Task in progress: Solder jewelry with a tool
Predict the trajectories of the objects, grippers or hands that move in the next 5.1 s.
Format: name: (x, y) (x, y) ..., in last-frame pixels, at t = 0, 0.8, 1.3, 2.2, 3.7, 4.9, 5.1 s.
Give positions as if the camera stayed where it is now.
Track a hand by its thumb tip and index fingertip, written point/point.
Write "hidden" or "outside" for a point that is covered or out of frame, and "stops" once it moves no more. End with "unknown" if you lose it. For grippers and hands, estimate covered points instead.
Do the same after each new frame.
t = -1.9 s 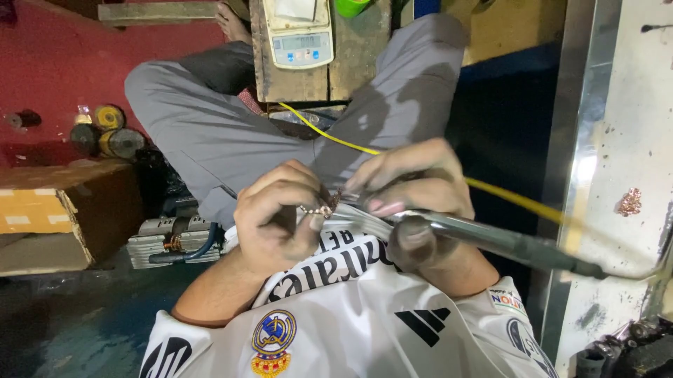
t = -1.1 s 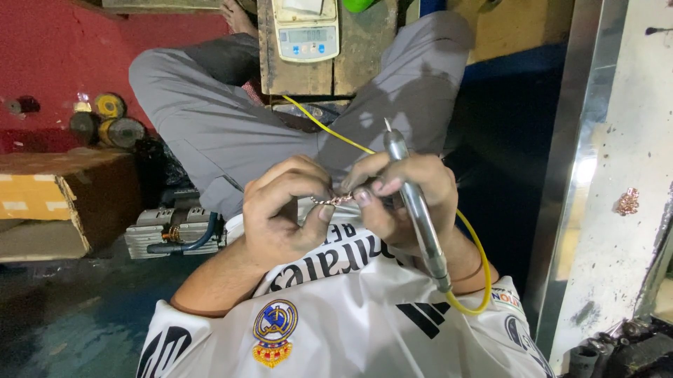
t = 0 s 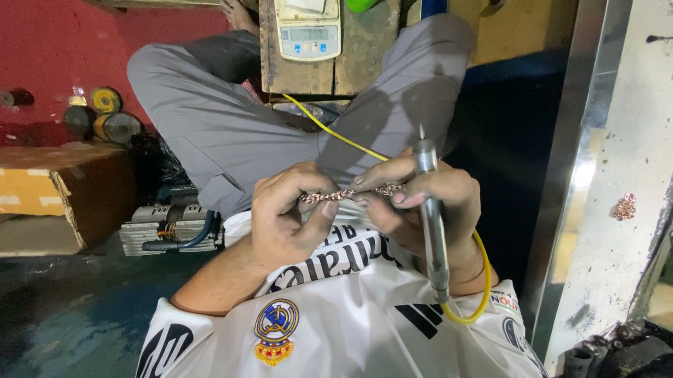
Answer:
copper-colored jewelry chain: (342, 195) (323, 200) (324, 198) (325, 208) (329, 208) stops
metal pen-shaped tool with yellow hose: (432, 217) (490, 265) (424, 256) (523, 262) (504, 269) (497, 262) (497, 263)
left hand: (335, 196)/(337, 197) (333, 204)/(332, 203) stops
right hand: (357, 201)/(381, 201) (442, 228)/(426, 213) (389, 264)/(383, 243) (434, 261)/(392, 220) (395, 243)/(365, 218) (387, 233)/(361, 218) (389, 234)/(361, 216)

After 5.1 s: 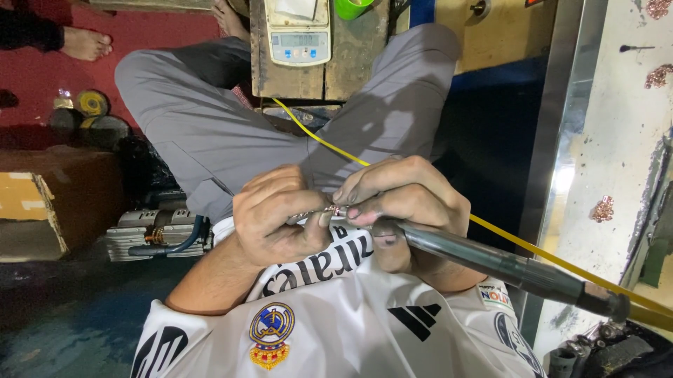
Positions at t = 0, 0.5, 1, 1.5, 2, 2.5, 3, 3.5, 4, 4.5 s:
copper-colored jewelry chain: (330, 209) (331, 208) (321, 210) (322, 190) (327, 186) (318, 182) (314, 184) (315, 181) (315, 182) (329, 196)
metal pen-shaped tool with yellow hose: (489, 261) (488, 260) (480, 259) (478, 233) (512, 230) (507, 252) (510, 249) (515, 258) (509, 256) (600, 311)
left hand: (326, 209)/(325, 204) (327, 208)/(326, 206) (325, 214)/(327, 204) (327, 188)/(327, 189) (332, 184)/(328, 187) (324, 181)/(323, 184) (327, 183)/(324, 183) (322, 179)/(320, 180) (323, 180)/(321, 183) (335, 196)/(336, 193)
right hand: (386, 234)/(358, 218) (381, 236)/(358, 218) (380, 247)/(355, 218) (376, 210)/(357, 199) (409, 214)/(375, 188) (418, 219)/(383, 180) (427, 241)/(389, 186) (429, 236)/(385, 204) (425, 234)/(380, 205) (472, 271)/(412, 237)

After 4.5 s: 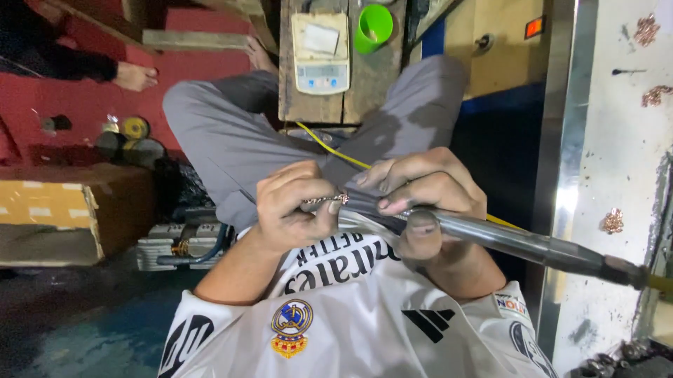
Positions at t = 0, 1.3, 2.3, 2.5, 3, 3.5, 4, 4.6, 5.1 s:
copper-colored jewelry chain: (334, 198) (331, 219) (335, 221) stops
metal pen-shaped tool with yellow hose: (510, 242) (455, 250) stops
left hand: (339, 197)/(340, 197) (328, 226)/(330, 220) (332, 223)/(333, 223) stops
right hand: (420, 214)/(390, 211) (368, 229)/(351, 228) (372, 229)/(354, 229) (370, 230)/(351, 228) (366, 228)/(351, 228) (366, 229)/(352, 227) (366, 229)/(352, 229) (367, 233)/(354, 228) (368, 234)/(352, 228)

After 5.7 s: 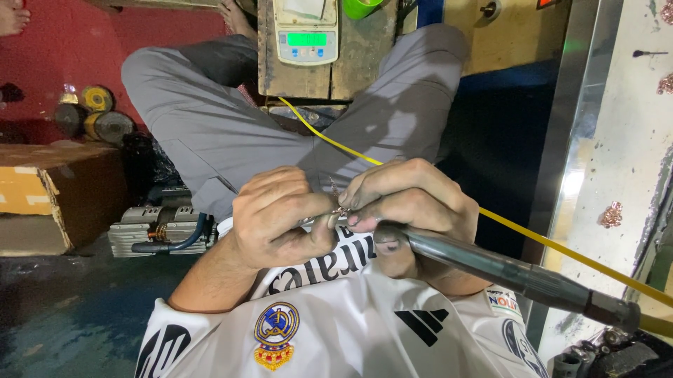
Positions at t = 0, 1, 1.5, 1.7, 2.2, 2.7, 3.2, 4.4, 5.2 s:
copper-colored jewelry chain: (339, 211) (341, 212) (337, 211) (320, 204) (318, 197) (324, 194) (314, 197) (316, 208) (320, 211)
metal pen-shaped tool with yellow hose: (496, 269) (502, 269) (505, 263) (476, 255) (404, 231) (422, 220) (422, 247) (493, 268) (489, 265)
left hand: (332, 207)/(332, 206) (333, 212)/(334, 207) (333, 209)/(333, 207) (321, 205)/(320, 202) (320, 200)/(316, 195) (329, 198)/(331, 189) (321, 194)/(322, 194) (318, 207)/(317, 205) (322, 209)/(319, 209)
right hand: (381, 247)/(359, 222) (389, 235)/(359, 220) (404, 238)/(363, 223) (420, 226)/(398, 207) (331, 206)/(375, 212) (343, 190)/(377, 191) (364, 230)/(376, 239) (384, 239)/(366, 221) (382, 244)/(361, 223)

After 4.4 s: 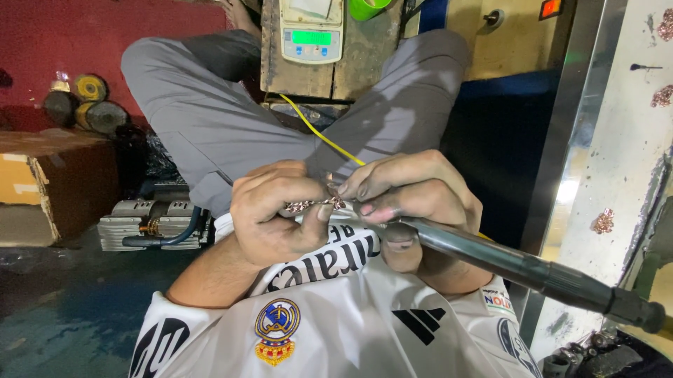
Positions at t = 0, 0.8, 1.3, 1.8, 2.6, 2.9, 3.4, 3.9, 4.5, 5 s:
right hand: (401, 232)/(378, 216) (400, 236)/(373, 217) (400, 239)/(371, 218) (403, 233)/(371, 222) (405, 241)/(374, 222) (405, 243)/(375, 223) (402, 239)/(375, 223) (408, 239)/(377, 223) (404, 235)/(376, 226) (393, 240)/(363, 221)

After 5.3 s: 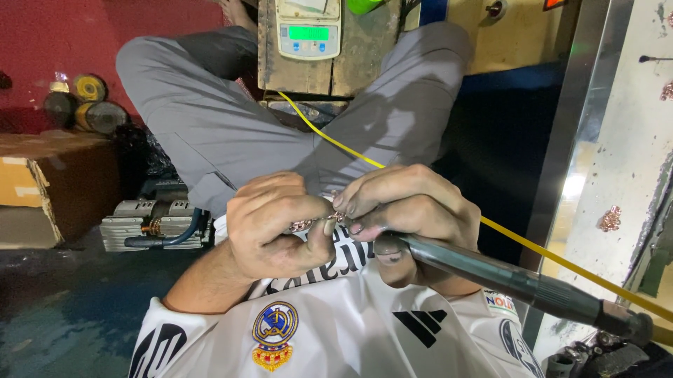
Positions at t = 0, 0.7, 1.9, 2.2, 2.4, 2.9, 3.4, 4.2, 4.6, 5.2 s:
copper-colored jewelry chain: (333, 217) (334, 218) (335, 218) (335, 218) (335, 217) (335, 217) (335, 217) (314, 210) (329, 206) (340, 201)
metal pen-shaped tool with yellow hose: (505, 278) (504, 278) (507, 279) (506, 279) (505, 278) (505, 276) (505, 275) (415, 234) (430, 221) (443, 221)
left hand: (329, 216)/(327, 216) (332, 216)/(327, 216) (332, 215)/(328, 215) (332, 216)/(330, 217) (332, 213)/(330, 215) (331, 216)/(330, 214) (331, 215)/(329, 215) (321, 208)/(318, 202) (331, 209)/(326, 201) (337, 203)/(330, 200)
right hand: (388, 254)/(360, 231) (387, 254)/(360, 230) (391, 257)/(363, 230) (390, 256)/(363, 230) (390, 255)/(363, 229) (392, 253)/(363, 230) (390, 253)/(363, 228) (327, 225)/(380, 227) (360, 210)/(391, 198) (352, 210)/(411, 188)

